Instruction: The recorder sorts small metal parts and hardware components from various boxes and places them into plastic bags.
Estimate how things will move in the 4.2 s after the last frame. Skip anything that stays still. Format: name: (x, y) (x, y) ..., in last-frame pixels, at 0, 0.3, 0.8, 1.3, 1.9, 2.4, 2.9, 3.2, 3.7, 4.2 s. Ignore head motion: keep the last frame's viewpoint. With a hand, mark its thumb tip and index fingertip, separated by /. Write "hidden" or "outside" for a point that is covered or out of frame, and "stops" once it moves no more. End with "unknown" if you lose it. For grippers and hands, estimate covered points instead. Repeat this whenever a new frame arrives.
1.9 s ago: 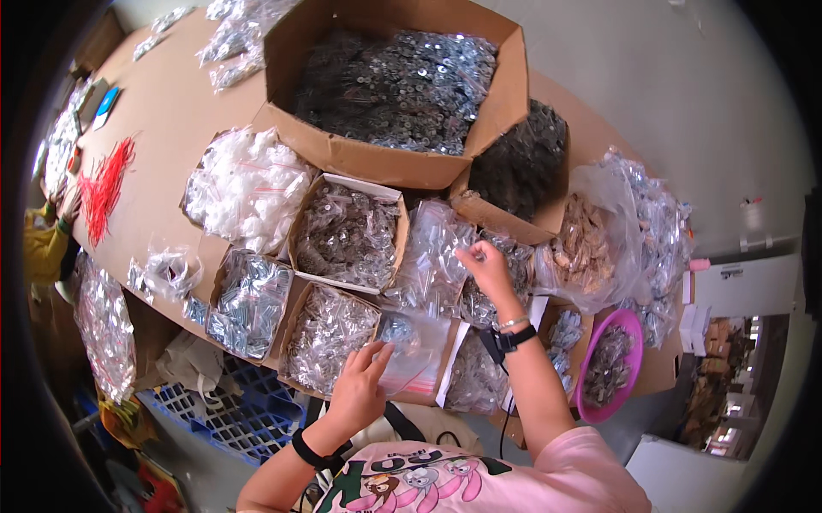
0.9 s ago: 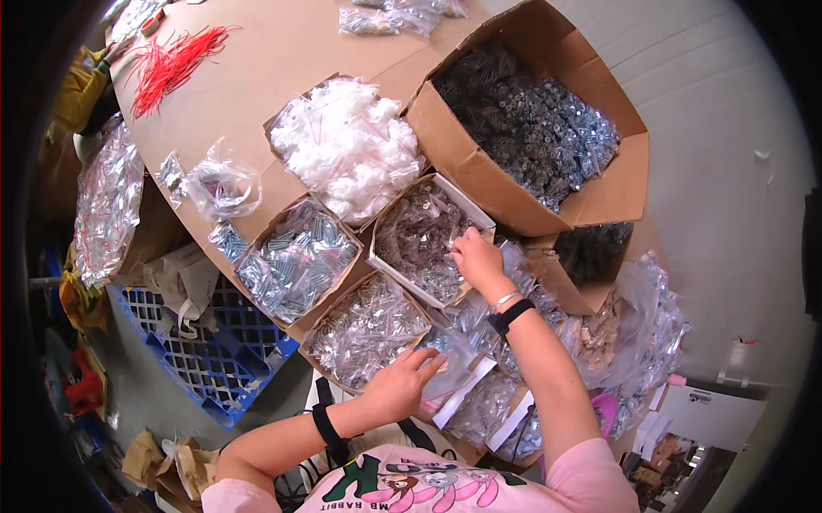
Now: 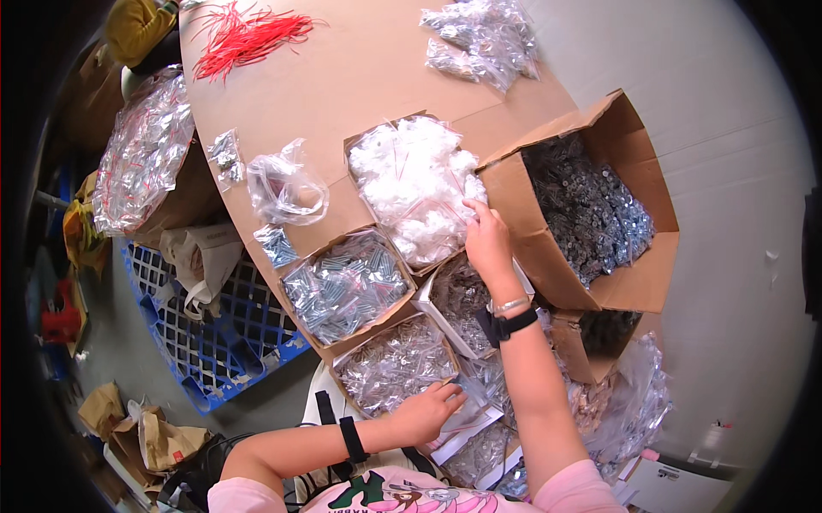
clear zip bag: (467, 403) (470, 402) (463, 407) (458, 416) (453, 418) (457, 420) (463, 410) (462, 410) (459, 406) (454, 399)
packet of white plastic parts: hidden (454, 229) (393, 288) (388, 315) (425, 372) (512, 446) (457, 408) (458, 413) (454, 409) hidden
packet of silver screws: hidden hidden hidden hidden (401, 351) (481, 420) hidden hidden hidden hidden
left hand: (437, 418)/(465, 396) (436, 416)/(463, 394) (437, 420)/(462, 395) (437, 424)/(460, 401) (435, 436)/(456, 417) (437, 415)/(473, 388) (436, 413)/(473, 392) (433, 407)/(467, 390) (433, 405)/(465, 389) (432, 398)/(462, 382)
right hand: (460, 221)/(465, 211) (455, 231)/(461, 230) (381, 253)/(378, 257) (361, 295)/(370, 288) (396, 348)/(412, 342) (500, 410)/(490, 416) (466, 402)/(455, 389) (485, 436)/(492, 434) (511, 444)/(502, 439) (539, 450)/(547, 458)

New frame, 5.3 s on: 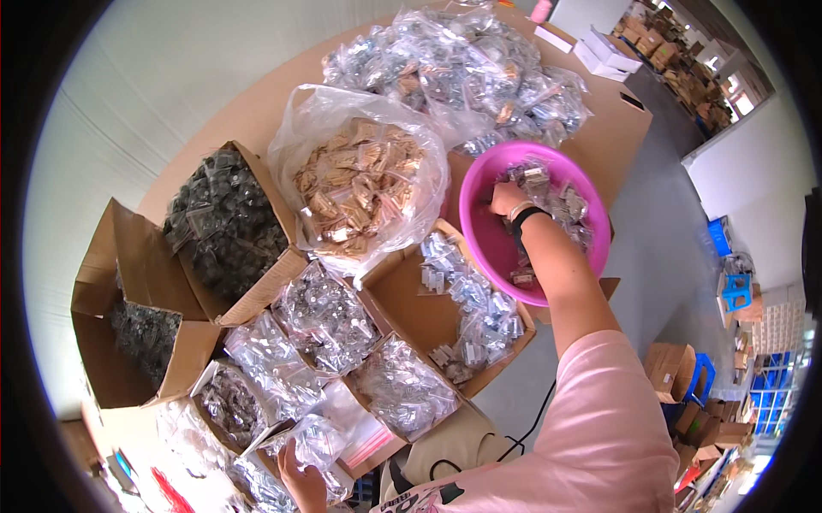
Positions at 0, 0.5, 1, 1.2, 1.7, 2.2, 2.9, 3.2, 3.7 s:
clear zip bag: (317, 442) (318, 443) (315, 445) (313, 448) (315, 444) (299, 449) (308, 443) (310, 442) (312, 435)
packet of grey metal fittings: hidden (478, 209) (318, 450) hidden hidden hidden hidden hidden hidden
left hand: (303, 465)/(294, 442) (312, 469)/(299, 440) (328, 468)/(301, 437) (326, 472)/(302, 440) (334, 474)/(323, 462) (296, 485)/(291, 478) (306, 471)/(300, 470) (310, 468)/(305, 468) (317, 463)/(307, 456)
right hand: (489, 201)/(496, 190) (494, 208)/(490, 198) (326, 441)/(323, 445) (328, 456)/(314, 445) (347, 445)/(314, 441) (327, 433)/(322, 434) (330, 433)/(329, 429) (329, 441)/(328, 437) (319, 447)/(319, 443)

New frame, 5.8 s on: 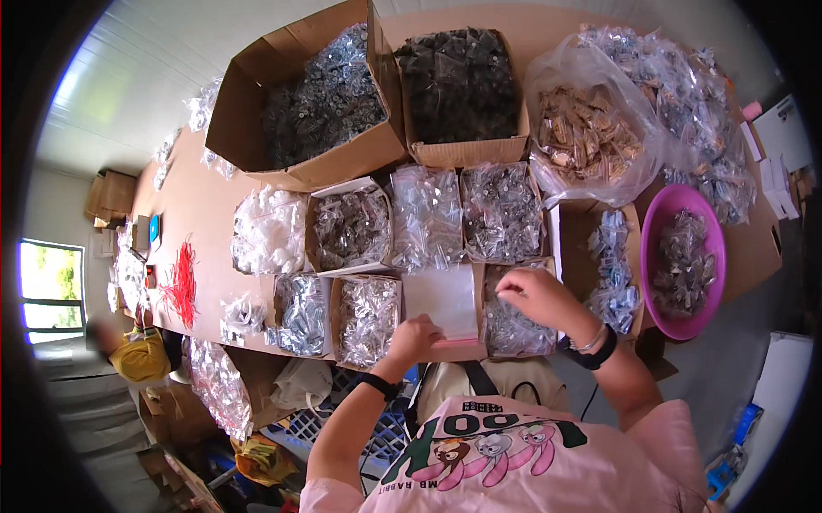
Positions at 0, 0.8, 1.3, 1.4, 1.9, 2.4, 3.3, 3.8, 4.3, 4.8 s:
clear zip bag: (439, 305) (420, 311) (438, 301) (435, 299) (441, 295) (414, 302) (421, 316) (425, 321) (423, 319) (418, 319)
packet of wooden dowels: hidden hidden hidden hidden hidden (568, 164) (497, 123) (477, 117) (493, 94) (490, 99)
left hand: (438, 337)/(440, 333) (397, 302)/(397, 307) (424, 297)/(426, 294) (419, 289)/(419, 289) (424, 281)/(422, 286) (382, 315)/(391, 308) (397, 325)/(402, 319) stops
right hand: (503, 295)/(505, 291) (411, 306)/(404, 296) (435, 279)/(430, 273) (430, 274)/(426, 269) (446, 277)/(441, 270) (571, 149)/(586, 150) (493, 92)/(479, 91) (481, 91)/(468, 101) (476, 91)/(470, 89) (465, 138)/(477, 135)

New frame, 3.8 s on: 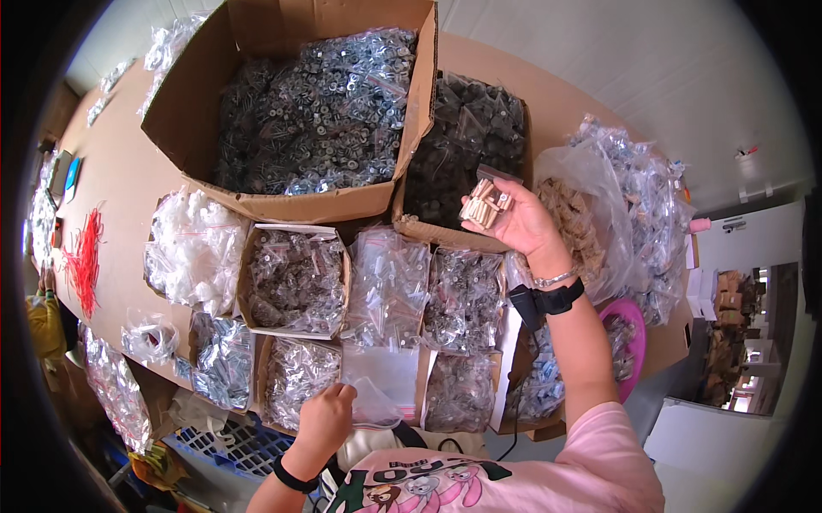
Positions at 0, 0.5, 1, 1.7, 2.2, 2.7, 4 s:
clear zip bag: (372, 401) (372, 401) (366, 399) (376, 379) (378, 378) (370, 410) (356, 389)
packet of wooden dowels: (484, 204) (508, 182) (503, 187) (497, 193) (443, 395) (416, 443) (341, 392)
packet of black parts: hidden hidden hidden (460, 190) (397, 393) (382, 410) hidden
left hand: (344, 405)/(351, 399) (345, 402)/(352, 400) (339, 402)/(345, 399) (353, 402)/(355, 397) (350, 396)/(356, 380) (343, 410)/(350, 390) (330, 408)/(330, 373)
right hand: (501, 179)/(481, 182) (492, 172)/(484, 165) (440, 199)/(452, 197) (473, 181)/(463, 176) (428, 392)/(397, 367) (404, 432)/(391, 431) (360, 50)/(382, 23)

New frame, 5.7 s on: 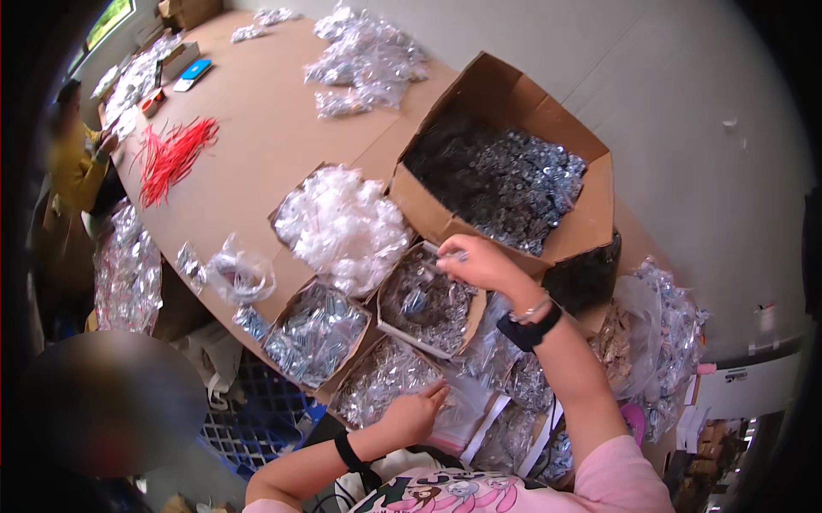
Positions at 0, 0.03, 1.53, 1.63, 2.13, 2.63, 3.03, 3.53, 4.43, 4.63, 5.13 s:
packet of metal washers: (416, 300) (413, 299) (456, 405) (457, 406) (452, 407) (453, 404) (454, 403) hidden hidden hidden hidden
small clear packet of metal pieces: hidden hidden hidden (539, 376) (539, 372) (492, 349) hidden hidden hidden hidden hidden
packet of metal rings: hidden hidden hidden hidden hidden hidden hidden hidden (423, 281) (402, 256) hidden
left hand: (426, 417)/(442, 388) (427, 419)/(443, 390) (420, 423)/(451, 389) (422, 428)/(451, 396) (419, 429)/(443, 395) (421, 434)/(443, 401) (423, 435)/(442, 401) (427, 436)/(445, 400) (434, 427)/(447, 392) stops
right hand: (440, 265)/(446, 256) (430, 277)/(438, 262) (534, 376)/(536, 378) (537, 370)/(546, 373) (555, 364)/(554, 365) (476, 351)/(490, 348) (511, 329)/(510, 337) (440, 299)/(444, 301) (441, 258)/(426, 256) (384, 236)/(374, 223) (353, 234)/(363, 235)

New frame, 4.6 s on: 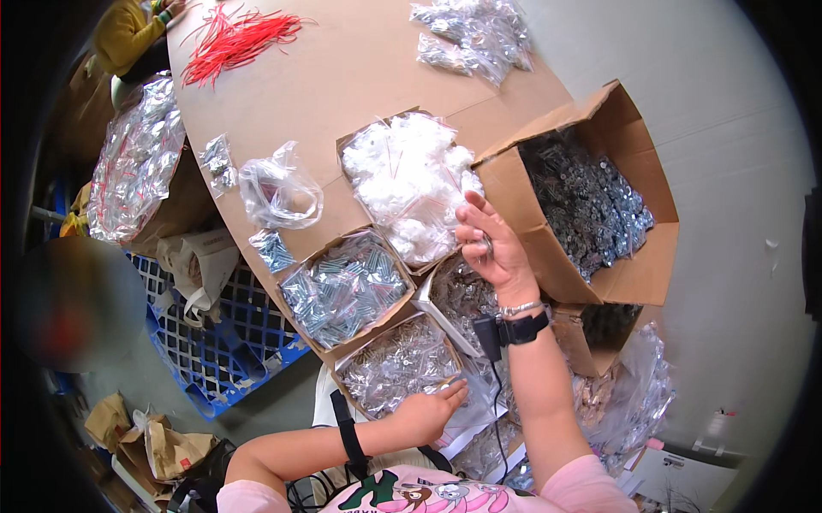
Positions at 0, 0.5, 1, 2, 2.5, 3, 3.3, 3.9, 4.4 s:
clear zip bag: (473, 400) (473, 404) (470, 410) (451, 406) (437, 407) (436, 407) (456, 410) (476, 411) (477, 418)
packet of white plastic parts: hidden (449, 200) (370, 285) (435, 374) (427, 373) (419, 372) (414, 371) (466, 439) (466, 418)
left hand: (437, 422)/(462, 390) (439, 420)/(464, 386) (438, 433)/(464, 393) (443, 437)/(464, 414) (445, 442)/(459, 414) (443, 442)/(460, 410) (442, 438)/(461, 410) (445, 424)/(477, 397) (452, 422)/(488, 398)
right hand: (476, 214)/(468, 195) (439, 197)/(448, 202) (351, 261)/(353, 261) (433, 349)/(426, 350) (383, 362)/(373, 347) (379, 350)/(380, 351) (396, 353)/(398, 349) (482, 415)/(469, 413) (465, 422)/(469, 398)

